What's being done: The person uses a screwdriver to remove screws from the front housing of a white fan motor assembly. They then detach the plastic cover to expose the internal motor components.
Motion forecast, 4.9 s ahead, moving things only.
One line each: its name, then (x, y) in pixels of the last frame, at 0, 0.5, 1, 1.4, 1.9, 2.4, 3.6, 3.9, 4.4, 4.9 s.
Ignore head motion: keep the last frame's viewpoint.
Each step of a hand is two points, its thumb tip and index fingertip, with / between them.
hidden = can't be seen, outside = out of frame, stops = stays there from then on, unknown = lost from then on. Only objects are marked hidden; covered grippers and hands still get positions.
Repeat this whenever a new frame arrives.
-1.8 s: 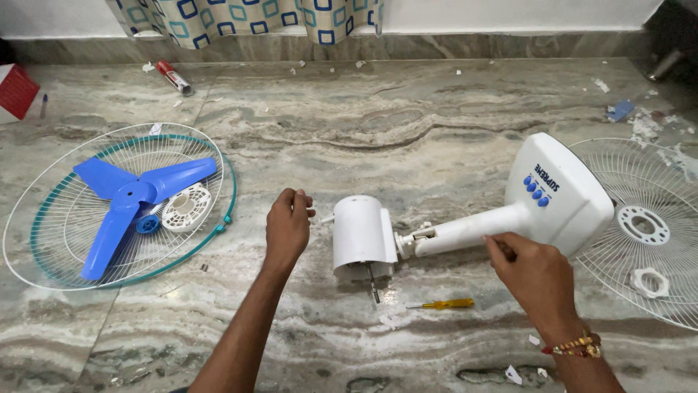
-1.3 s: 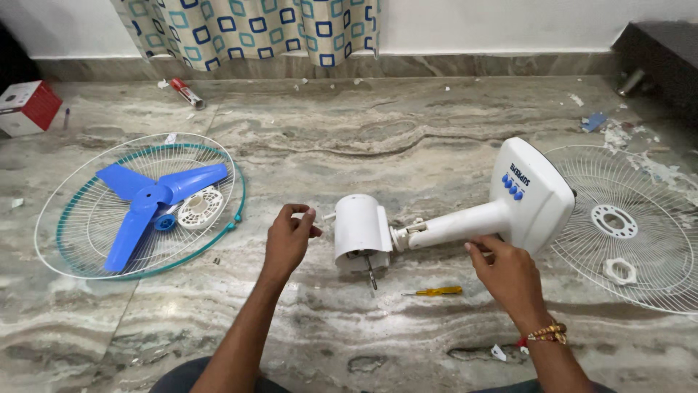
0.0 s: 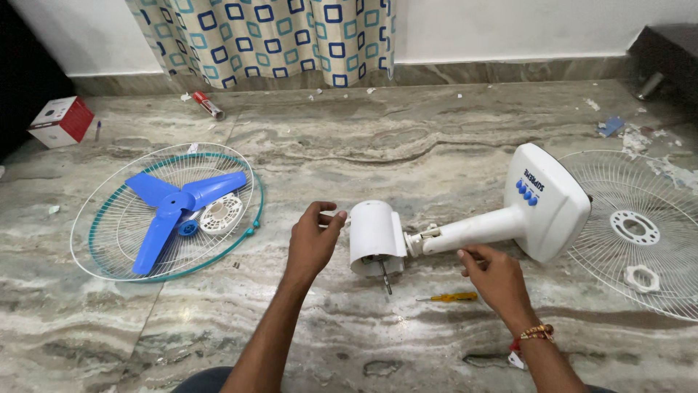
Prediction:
white table fan body with motor housing and base: (480, 229) (480, 229) (479, 226) (467, 218) (468, 217) (474, 213) (467, 210) stops
left hand: (341, 215)/(331, 208) (368, 219)/(332, 193) (382, 228)/(348, 208) (368, 224)/(323, 226) (370, 262)/(344, 193) (390, 267)/(359, 206) (311, 200)/(310, 208) (320, 202)/(317, 214) (324, 201)/(331, 219) (332, 212)/(330, 224)
right hand: (461, 255)/(464, 253) (458, 245)/(458, 243) (447, 253)/(448, 251) (446, 256)/(447, 254) (457, 248)/(451, 249) (458, 248)/(451, 248) (428, 256)/(430, 259) (398, 268)/(403, 264) (385, 267)/(380, 270) (391, 269)/(387, 278)

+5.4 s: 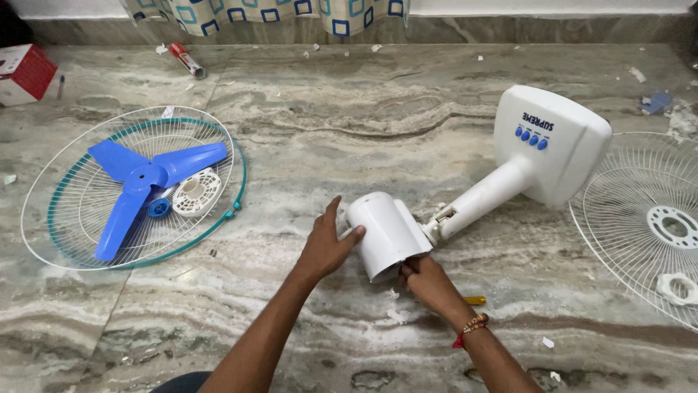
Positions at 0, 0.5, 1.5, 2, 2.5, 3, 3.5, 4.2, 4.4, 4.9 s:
white table fan body with motor housing and base: (486, 194) (484, 192) (485, 191) (485, 191) (485, 191) (484, 192) (486, 193) (477, 186) (468, 188) (470, 187)
left hand: (365, 229)/(336, 198) (363, 229)/(346, 203) (353, 219)/(334, 206) (350, 218)/(335, 207) (349, 214)/(335, 205) (348, 219)/(346, 207) (340, 226)/(340, 208) (341, 197)/(351, 211) (370, 214)/(355, 220) (368, 215)/(347, 217)
right hand: (408, 269)/(402, 269) (430, 260)/(430, 268) (482, 223)/(475, 235) (466, 228)/(466, 240) (440, 251)/(436, 253) (406, 263)/(399, 274) (409, 266)/(409, 273) (422, 270)/(421, 284) (421, 282)/(419, 289) (414, 273)/(411, 283)

